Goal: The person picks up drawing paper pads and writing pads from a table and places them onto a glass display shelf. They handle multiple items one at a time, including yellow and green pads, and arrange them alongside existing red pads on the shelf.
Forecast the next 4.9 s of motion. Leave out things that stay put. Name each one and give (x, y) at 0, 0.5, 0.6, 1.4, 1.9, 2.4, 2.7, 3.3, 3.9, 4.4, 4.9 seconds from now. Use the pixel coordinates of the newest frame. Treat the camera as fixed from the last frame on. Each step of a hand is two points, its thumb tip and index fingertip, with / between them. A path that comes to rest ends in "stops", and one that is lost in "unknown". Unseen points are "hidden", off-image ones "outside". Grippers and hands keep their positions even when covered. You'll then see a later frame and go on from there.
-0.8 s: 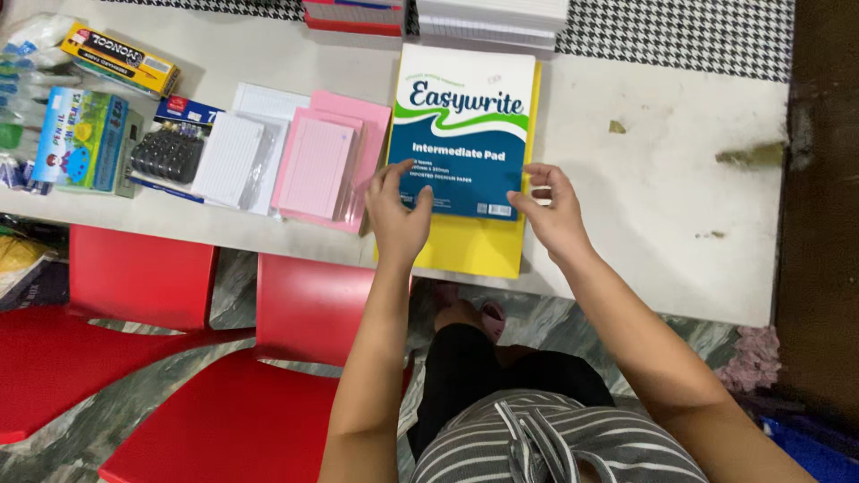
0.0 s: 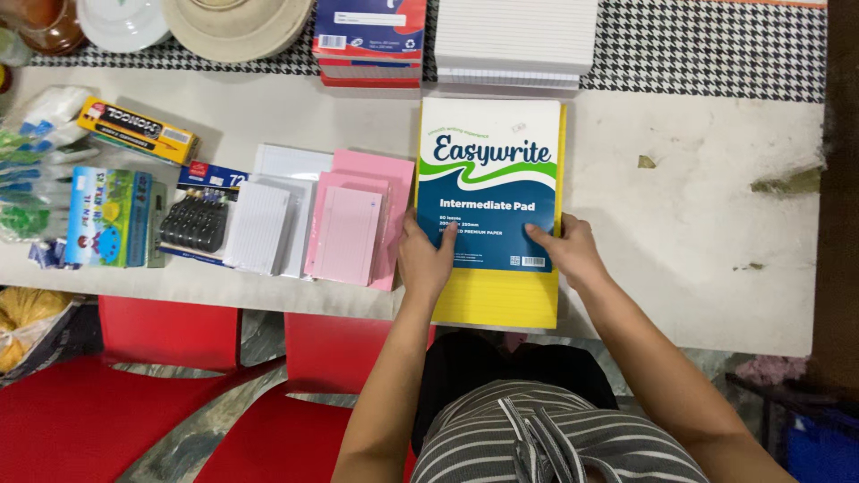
stack of Easywrite and yellow writing pads: (490, 208) (490, 208) (490, 207) (490, 205) (499, 210) (509, 219) (515, 218) (517, 221) (526, 246) (494, 251) outside
left hand: (453, 227)/(410, 211) (456, 228)/(411, 211) (457, 227)/(411, 210) (456, 226)/(415, 210) (461, 231)/(431, 217) (466, 225)/(453, 220) (468, 227)/(456, 222) (470, 222)/(450, 220) (490, 284)/(457, 269) (467, 297)/(437, 280) outside
right hand: (528, 226)/(538, 223) (533, 221)/(551, 218) (537, 220)/(556, 216) (543, 220)/(559, 204) (547, 225)/(553, 191) (560, 233)/(564, 201) (567, 233)/(567, 199) (573, 236)/(570, 198) (592, 230)/(571, 206) (550, 246)/(540, 221) outside/(279, 445)

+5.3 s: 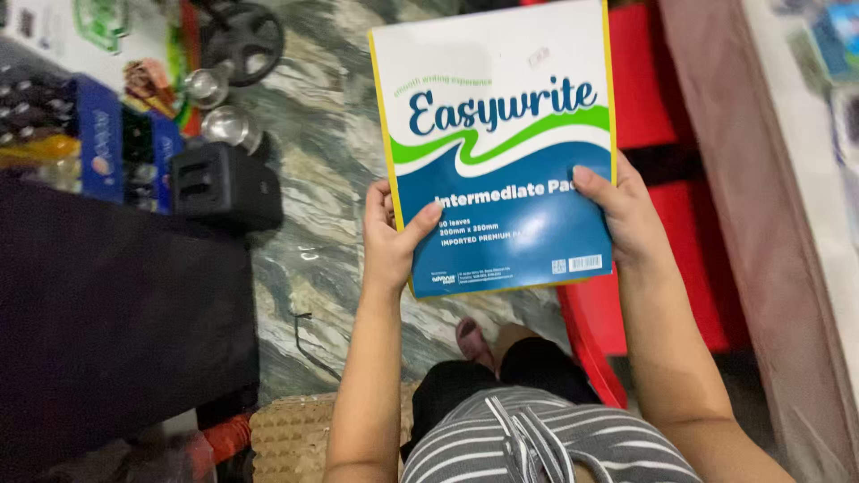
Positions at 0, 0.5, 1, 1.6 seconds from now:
stack of Easywrite and yellow writing pads: (497, 152) (428, 36) outside outside
left hand: (436, 207)/(407, 182) (391, 85)/(369, 82) outside outside
right hand: (578, 171)/(567, 143) (487, 26)/(480, 20) outside outside

